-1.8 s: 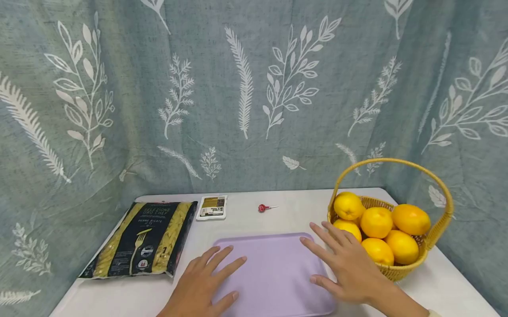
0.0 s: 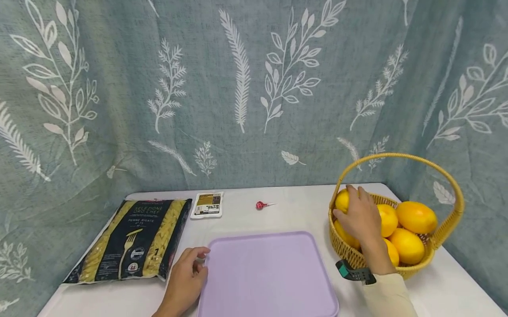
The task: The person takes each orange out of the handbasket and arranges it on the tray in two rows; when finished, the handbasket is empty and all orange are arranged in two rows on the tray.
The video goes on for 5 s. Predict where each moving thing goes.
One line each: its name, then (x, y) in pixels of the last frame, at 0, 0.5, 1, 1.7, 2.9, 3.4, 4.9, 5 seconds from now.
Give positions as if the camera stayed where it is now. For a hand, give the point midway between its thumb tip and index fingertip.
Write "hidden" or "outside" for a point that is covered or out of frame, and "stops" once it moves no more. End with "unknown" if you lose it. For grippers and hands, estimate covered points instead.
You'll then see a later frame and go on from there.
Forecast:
orange: (348, 202) (347, 201) (348, 200) (346, 195) (265, 235) (257, 244) (229, 250) (229, 250)
right hand: (330, 197) (331, 197) (332, 194) (331, 188) (252, 230) (243, 240) (225, 251) (225, 251)

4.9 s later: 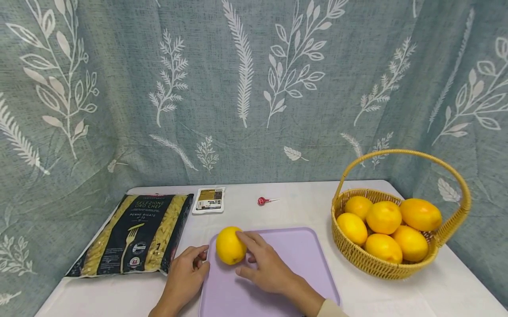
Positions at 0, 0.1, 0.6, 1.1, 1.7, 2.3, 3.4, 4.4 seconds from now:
orange: (231, 246) (231, 246) (221, 246) (221, 247) (230, 248) (264, 251) (255, 243) (255, 243)
right hand: (227, 247) (227, 247) (224, 250) (225, 250) (228, 241) (248, 229) (363, 195) (363, 205)

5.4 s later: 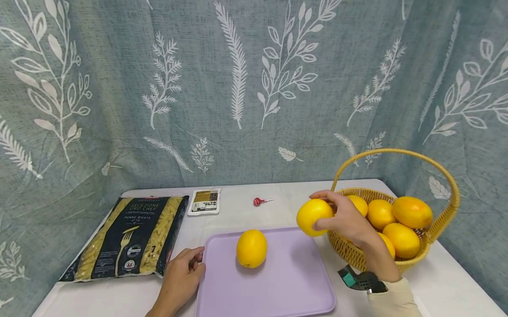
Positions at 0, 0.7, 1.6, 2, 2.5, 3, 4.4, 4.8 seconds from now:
orange: (252, 248) (252, 248) (252, 248) (252, 248) (218, 251) stops
orange: (315, 217) (283, 248) (267, 247) (252, 244) (247, 243) stops
right hand: (299, 210) (270, 236) (258, 230) (243, 228) (240, 227) (243, 225) (370, 178) (392, 188)

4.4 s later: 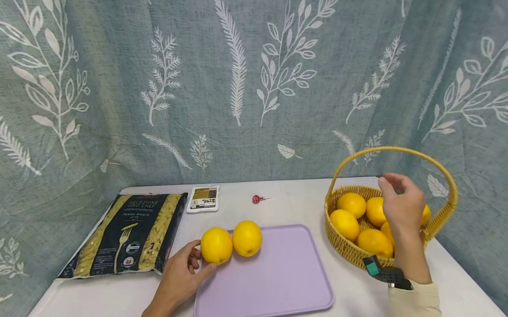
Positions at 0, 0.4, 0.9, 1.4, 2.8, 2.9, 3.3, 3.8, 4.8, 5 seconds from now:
orange: (422, 213) (410, 206) (407, 208) (404, 206) (389, 191) (387, 191) (384, 189) (365, 187) (335, 194) (325, 197)
left hand: (202, 249) (200, 248) (198, 248) (199, 250) (194, 254) (194, 255) (195, 259) (193, 265) stops
right hand: (369, 175) (391, 185) (389, 194) (386, 197) (376, 181) (374, 180) (370, 178) (352, 177) (321, 184) (312, 188)

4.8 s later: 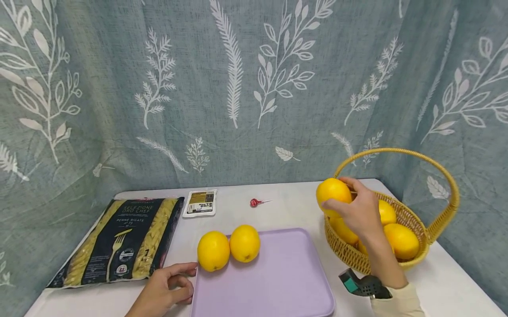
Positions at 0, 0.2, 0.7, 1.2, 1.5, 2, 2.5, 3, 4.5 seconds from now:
orange: (334, 197) (324, 201) (295, 216) (280, 232) (276, 238) stops
right hand: (320, 187) (311, 191) (281, 206) (268, 222) (264, 228) (262, 228) (263, 224) (268, 217) (318, 194)

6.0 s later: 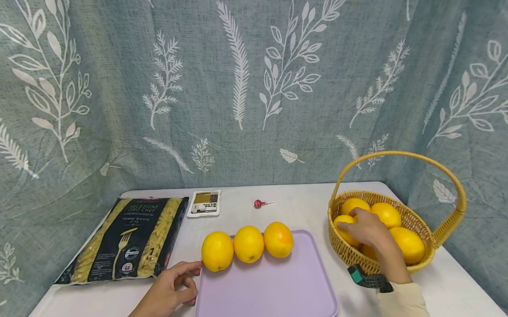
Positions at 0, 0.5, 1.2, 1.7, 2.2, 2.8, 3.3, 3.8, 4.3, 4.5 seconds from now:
orange: (348, 231) (347, 230) (347, 226) (347, 216) (336, 214) (317, 218) (308, 226) (305, 232) (304, 238) (304, 238)
right hand: (331, 216) (330, 216) (332, 211) (329, 199) (320, 197) (303, 202) (294, 210) (292, 217) (289, 222) (288, 222)

